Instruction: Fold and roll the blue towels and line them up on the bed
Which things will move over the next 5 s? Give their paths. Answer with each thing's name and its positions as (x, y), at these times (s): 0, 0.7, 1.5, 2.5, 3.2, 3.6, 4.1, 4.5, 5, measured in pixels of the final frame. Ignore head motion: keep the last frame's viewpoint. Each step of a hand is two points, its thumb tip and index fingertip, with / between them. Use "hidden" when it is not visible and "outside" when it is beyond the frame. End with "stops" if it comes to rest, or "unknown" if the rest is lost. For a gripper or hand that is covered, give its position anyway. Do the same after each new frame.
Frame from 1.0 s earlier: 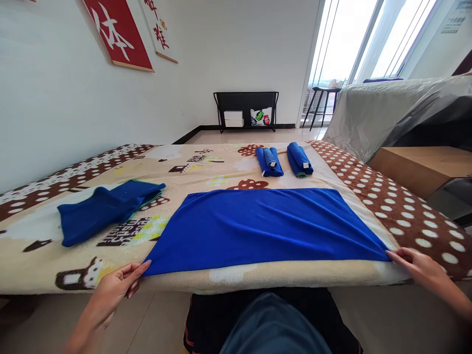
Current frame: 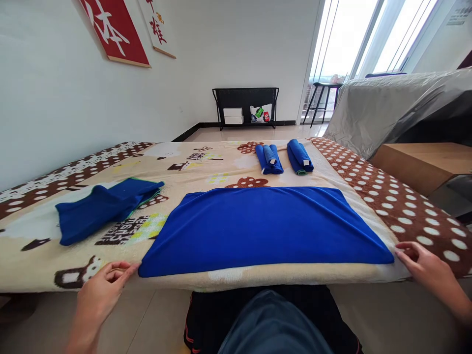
right hand: (393, 246)/(394, 248) (311, 194)/(310, 188) (272, 198)/(272, 190) (330, 193)/(335, 189) (368, 234)/(360, 220) (290, 232)/(280, 212) (314, 241)/(312, 220) (363, 243)/(362, 228) (317, 227)/(313, 214)

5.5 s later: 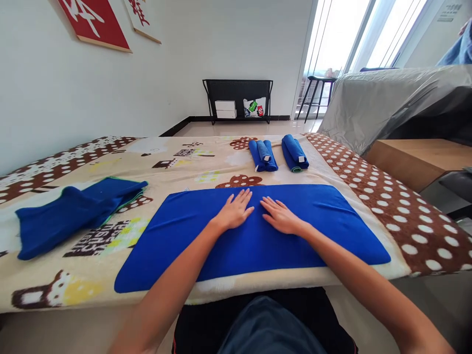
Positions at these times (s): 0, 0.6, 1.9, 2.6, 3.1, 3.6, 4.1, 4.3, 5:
blue towel: (252, 232) (252, 232) (255, 223) (265, 212) (249, 114) (240, 121) (243, 144) (256, 216) (261, 228)
left hand: (248, 208)/(248, 194) (209, 197)/(207, 187) (258, 187)/(254, 187) (256, 157)/(249, 162) (162, 54)/(164, 55) (177, 76)/(170, 70) (172, 148)/(170, 151) (197, 257)/(199, 262) (198, 285)/(199, 296)
right hand: (267, 214)/(263, 202) (313, 196)/(310, 188) (267, 265)/(256, 256) unknown

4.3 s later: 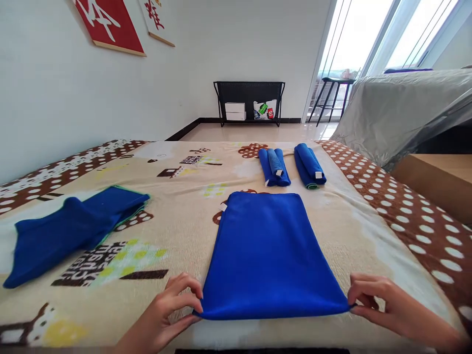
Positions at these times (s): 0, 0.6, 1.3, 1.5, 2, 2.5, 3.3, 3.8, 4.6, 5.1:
blue towel: (268, 254) (275, 270) stops
left hand: (196, 307)/(198, 314) (196, 349)/outside (257, 313)/(262, 282) (237, 326)/(239, 293) (251, 231)/(252, 214) (234, 203)/(231, 202) (250, 207)/(254, 196) (247, 211)/(239, 199) (266, 279)/(268, 254) (264, 319)/(271, 286)
right hand: (350, 306)/(353, 312) (364, 338)/(370, 351) (291, 307)/(285, 282) (334, 310)/(328, 281) (269, 239)/(265, 221) (290, 205)/(289, 198) (261, 214)/(257, 204) (295, 210)/(292, 199) (275, 274)/(268, 251) (281, 318)/(266, 291)

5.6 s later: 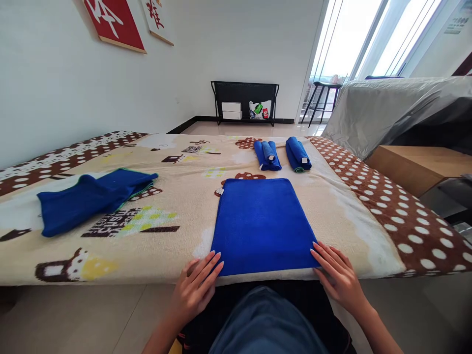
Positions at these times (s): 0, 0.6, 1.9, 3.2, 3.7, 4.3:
blue towel: (263, 222) (261, 218) (262, 216) (262, 217) (261, 213) (261, 213)
left hand: (209, 278)/(225, 264) (207, 260)/(211, 258) (225, 265)/(244, 257) (211, 271)/(226, 257) (211, 247)/(212, 242) (222, 249)/(229, 234)
right hand: (319, 269)/(312, 251) (313, 246)/(314, 249) (320, 256)/(306, 247) (318, 262)/(311, 244) (313, 237)/(313, 238) (309, 244)/(301, 231)

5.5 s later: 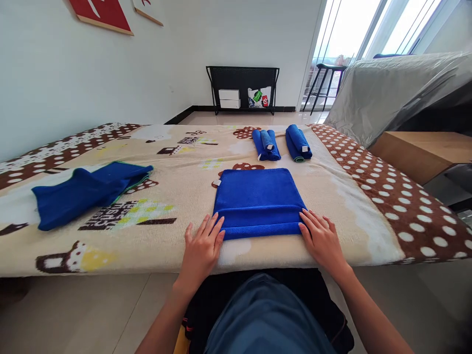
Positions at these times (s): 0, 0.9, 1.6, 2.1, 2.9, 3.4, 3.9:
left hand: (224, 232)/(227, 218) (234, 223)/(242, 214) (257, 228)/(264, 214) (215, 230)/(226, 217) (211, 237)/(219, 236) (222, 232)/(226, 221) (251, 225)/(251, 213)
right hand: (301, 226)/(298, 213) (298, 218)/(292, 211) (268, 227)/(260, 215) (309, 222)/(302, 211) (309, 227)/(300, 224) (293, 226)/(291, 214) (275, 219)/(274, 210)

